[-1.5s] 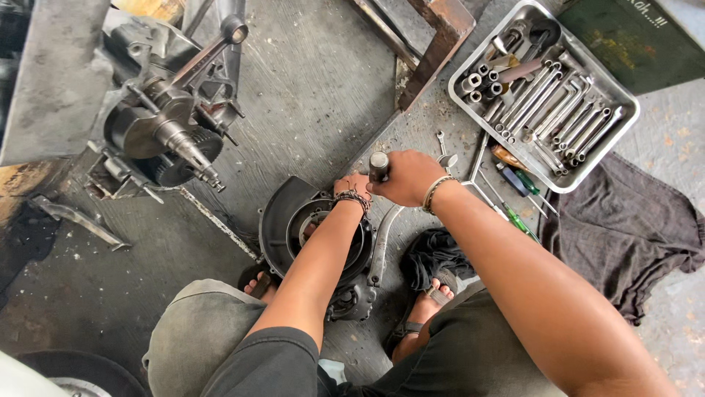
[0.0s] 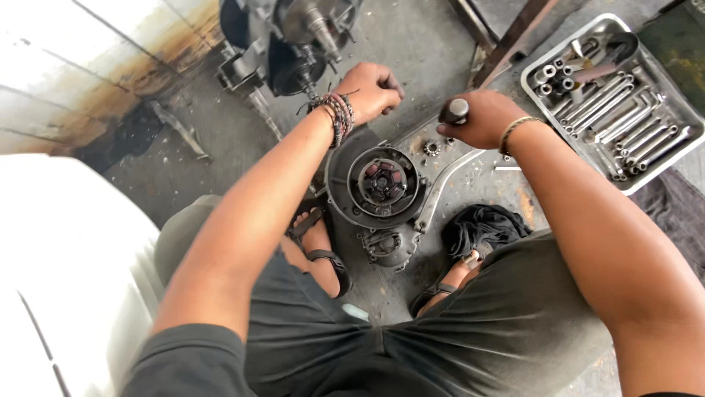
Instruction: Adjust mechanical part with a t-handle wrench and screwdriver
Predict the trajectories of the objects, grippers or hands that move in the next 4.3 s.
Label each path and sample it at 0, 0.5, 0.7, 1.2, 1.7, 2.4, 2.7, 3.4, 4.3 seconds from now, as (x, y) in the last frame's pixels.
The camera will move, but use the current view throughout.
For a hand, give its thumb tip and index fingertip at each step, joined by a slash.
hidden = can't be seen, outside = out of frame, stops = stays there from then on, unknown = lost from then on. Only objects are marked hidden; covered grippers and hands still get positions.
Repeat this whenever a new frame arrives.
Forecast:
left hand: (394, 100)/(397, 104) (381, 154)/(384, 152) (375, 159)/(377, 158) (371, 154)/(374, 155) (372, 158)/(374, 164) (374, 165)/(374, 170) (374, 165)/(372, 169) (377, 162)/(373, 163) (376, 161)/(375, 160)

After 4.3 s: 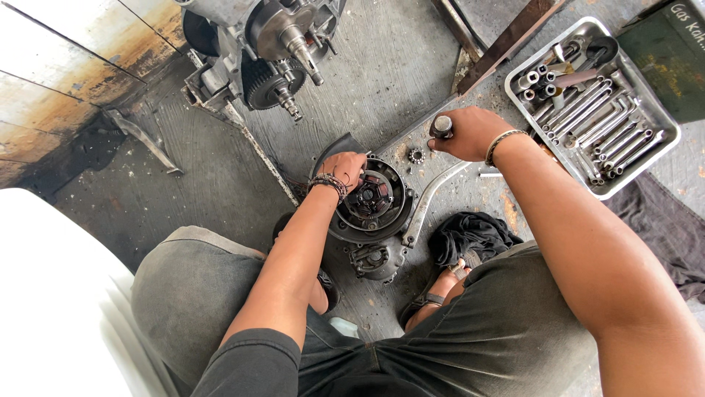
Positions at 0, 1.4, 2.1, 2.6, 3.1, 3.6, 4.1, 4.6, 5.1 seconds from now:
dark-handled screwdriver with metal cap: (441, 128) (385, 137) (381, 150) (382, 143) (383, 144) (379, 151) stops
right hand: (430, 145)/(437, 134) (370, 158)/(378, 153) (367, 170)/(367, 160) (367, 163)/(367, 155) (369, 163)/(370, 154) (366, 171)/(363, 162) stops

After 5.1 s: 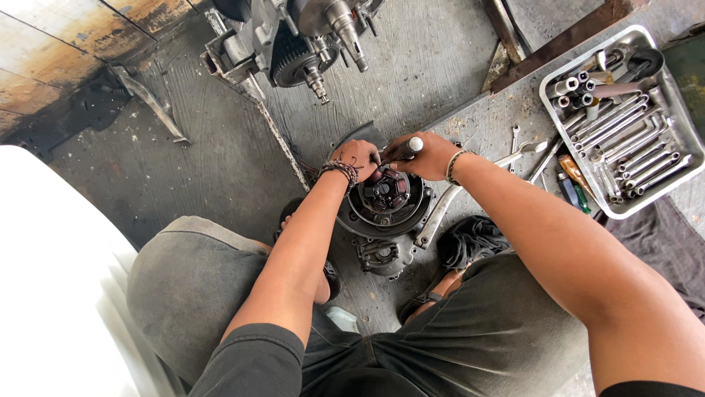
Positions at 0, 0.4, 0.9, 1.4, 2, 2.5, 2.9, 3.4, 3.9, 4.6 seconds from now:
dark-handled screwdriver with metal cap: (408, 149) (406, 149) (403, 152) (390, 142) (388, 142) (386, 158) (383, 153) (384, 156) stops
left hand: (376, 161)/(377, 166) (375, 164)/(379, 166) (375, 162)/(379, 166) (383, 162)/(375, 159) (387, 163)/(376, 162) (385, 167)/(375, 170) (385, 159)/(381, 164) (392, 169)/(381, 164) (389, 161)/(387, 162) (389, 167)/(384, 158)
right hand: (392, 168)/(386, 154) (393, 168)/(386, 154) (388, 170)/(383, 158) (380, 162)/(395, 154) (377, 163)/(376, 127) (385, 169)/(396, 151) (381, 176)/(392, 148) (387, 169)/(397, 147) (399, 166)/(394, 144) (383, 170)/(405, 147)

